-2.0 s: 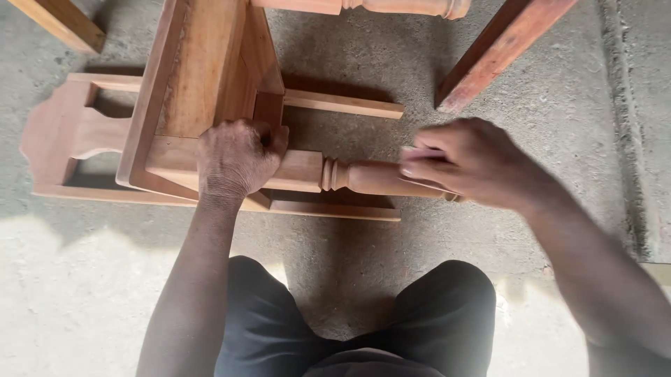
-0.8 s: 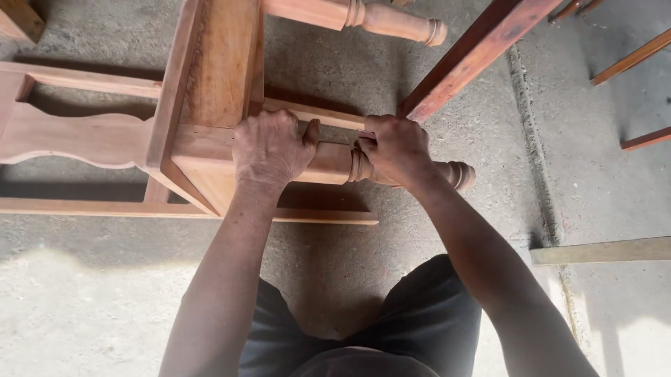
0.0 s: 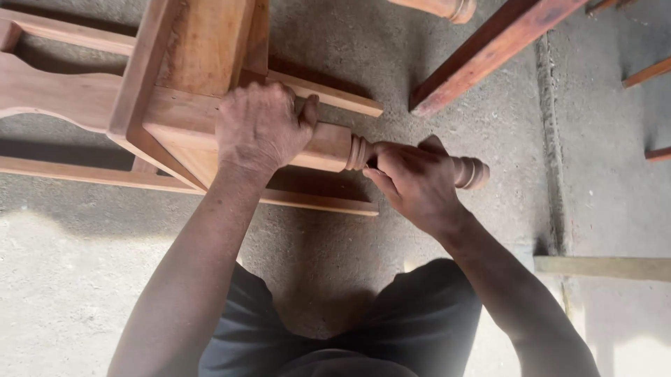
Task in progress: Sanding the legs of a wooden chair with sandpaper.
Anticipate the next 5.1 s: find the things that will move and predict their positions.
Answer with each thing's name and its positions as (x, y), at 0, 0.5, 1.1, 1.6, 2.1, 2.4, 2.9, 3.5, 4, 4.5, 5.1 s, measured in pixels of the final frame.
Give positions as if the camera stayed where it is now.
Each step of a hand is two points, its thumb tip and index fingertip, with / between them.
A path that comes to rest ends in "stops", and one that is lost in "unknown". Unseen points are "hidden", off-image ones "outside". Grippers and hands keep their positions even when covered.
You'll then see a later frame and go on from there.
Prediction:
folded piece of sandpaper: (375, 165) (383, 171) (388, 172) (387, 150) (397, 165) (385, 183) (391, 117) (378, 141) (372, 129) (367, 136) (418, 155)
left hand: (320, 104)/(275, 121) (322, 102)/(275, 125) (321, 99)/(279, 125) (318, 99)/(279, 114) (314, 97)/(274, 118) (316, 101)/(275, 121) (318, 93)/(279, 120) (303, 90)/(269, 113) (306, 94)/(272, 113) (314, 90)/(278, 110) (297, 105)/(264, 120)
right hand: (363, 173)/(380, 167) (369, 167)/(391, 180) (373, 163)/(393, 179) (373, 138)/(391, 158) (383, 151)/(396, 163) (378, 154)/(387, 158) (383, 108)/(395, 119) (367, 127)/(376, 129) (369, 123)/(370, 143) (380, 128)/(391, 145) (413, 146)/(415, 156)

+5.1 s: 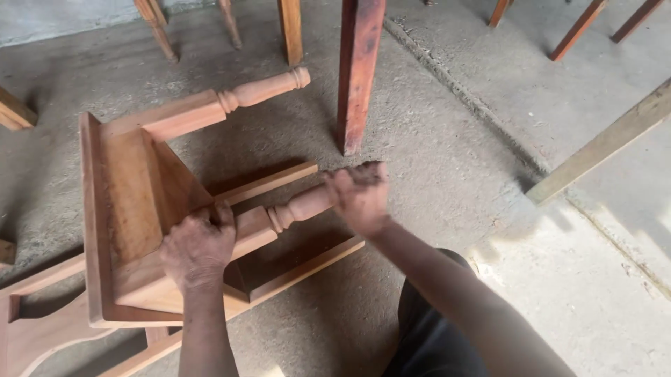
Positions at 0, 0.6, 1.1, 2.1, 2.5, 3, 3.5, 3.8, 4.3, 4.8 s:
folded piece of sandpaper: (331, 180) (396, 158) (367, 138) (375, 144) (375, 141) (403, 146) (380, 166) (382, 166) (353, 146) (365, 147)
left hand: (226, 202)/(213, 226) (230, 199)/(215, 221) (224, 203)/(209, 229) (227, 200)/(209, 234) (224, 198)/(206, 232) (227, 201)/(206, 239) (223, 197)/(203, 237) (224, 193)/(205, 231) stops
right hand: (324, 176)/(330, 182) (383, 159)/(391, 169) (359, 145)/(369, 148) (367, 145)/(379, 157) (365, 141)/(380, 154) (396, 139)/(403, 152) (370, 159)/(384, 167) (378, 157)/(384, 171) (348, 145)/(360, 153) (358, 145)/(365, 148)

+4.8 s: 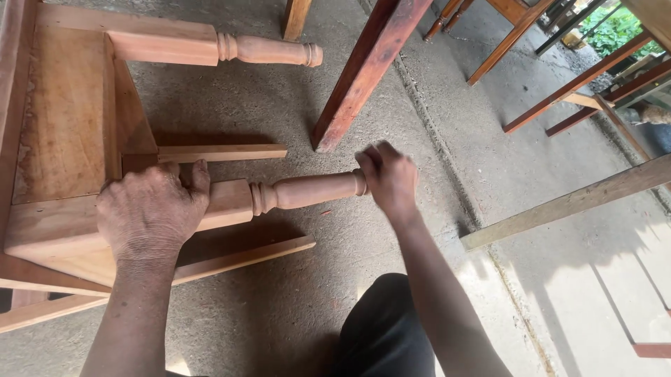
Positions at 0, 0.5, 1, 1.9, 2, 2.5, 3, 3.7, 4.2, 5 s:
folded piece of sandpaper: (369, 156) (374, 161) (379, 185) (371, 155) (379, 164) (385, 171) (356, 158) (359, 152) (371, 156) (383, 190)
right hand: (362, 153)/(368, 158) (365, 156)/(375, 167) (373, 173)/(378, 183) (368, 149)/(376, 162) (372, 165)/(379, 177) (375, 163)/(387, 176) (351, 159)/(359, 159) (355, 154)/(364, 157) (366, 154)/(374, 166) (374, 175)/(380, 190)

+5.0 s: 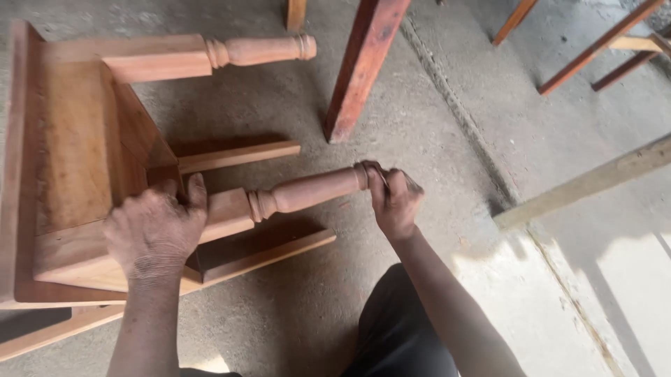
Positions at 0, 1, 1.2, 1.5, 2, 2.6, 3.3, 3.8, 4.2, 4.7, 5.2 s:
folded piece of sandpaper: (382, 178) (380, 180) (374, 151) (364, 137) (366, 149) (363, 144) (387, 191) (348, 139) (341, 156) (357, 146) (342, 155)
left hand: (199, 177)/(171, 212) (194, 179)/(164, 215) (195, 183)/(156, 221) (190, 183)/(152, 224) (188, 176)/(158, 210) (188, 179)/(153, 220) (189, 177)/(157, 214) (189, 175)/(156, 221) (190, 179)/(155, 224) (186, 182)/(158, 223) (187, 177)/(158, 215)
right hand: (370, 163)/(379, 178) (368, 165)/(379, 177) (363, 152)/(371, 159) (362, 137)/(376, 152) (357, 154)/(366, 167) (357, 143)/(373, 160) (378, 184)/(376, 198) (341, 139)/(354, 141) (339, 160)/(353, 156) (351, 153)/(359, 158) (341, 161)/(350, 162)

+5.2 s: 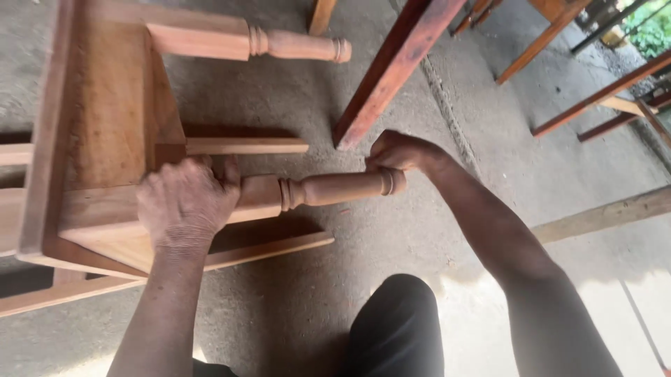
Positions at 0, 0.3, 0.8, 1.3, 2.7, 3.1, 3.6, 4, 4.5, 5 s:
folded piece of sandpaper: (373, 163) (394, 166) (385, 158) (395, 162) (374, 153) (435, 198) (441, 208) (403, 205) (386, 170) (384, 169)
left hand: (235, 158)/(198, 191) (241, 161)/(201, 196) (236, 163)/(197, 195) (233, 163)/(195, 199) (221, 169)/(173, 206) (224, 172)/(197, 185) (226, 176)/(200, 193) (247, 181)/(202, 215) (268, 212)/(235, 191) (265, 211)/(231, 192)
right hand: (371, 169)/(379, 171) (383, 168)/(392, 168) (381, 165)/(386, 168) (390, 165)/(387, 168) (370, 153)/(381, 160) (430, 191)/(429, 197) (438, 212)/(436, 213) (392, 196)/(400, 202) (381, 168)/(394, 178) (375, 171)/(387, 177)

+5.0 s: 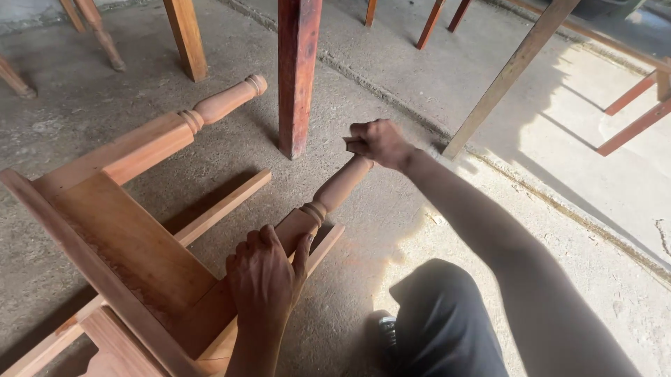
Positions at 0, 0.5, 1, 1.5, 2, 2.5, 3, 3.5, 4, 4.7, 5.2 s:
folded piece of sandpaper: (353, 143) (359, 155) (339, 153) (396, 176) (386, 178) (385, 174) (384, 181) (385, 191) (381, 178) (386, 161) (366, 152)
left hand: (307, 236)/(267, 242) (324, 256)/(272, 240) (327, 256)/(270, 240) (332, 255)/(276, 243) (335, 258)/(290, 255) (331, 263)/(285, 266) (328, 265)/(282, 269) (331, 264)/(283, 271) (331, 261)/(290, 268) (323, 258)/(271, 244) (312, 258)/(257, 236)
right hand: (348, 149)/(359, 148) (355, 162)/(364, 161) (359, 160)/(359, 162) (388, 171)/(395, 172) (378, 177)/(391, 180) (379, 169)/(394, 174) (381, 176)/(395, 183) (375, 187)/(391, 191) (372, 173)/(390, 182) (374, 157)/(386, 154) (362, 150)/(373, 159)

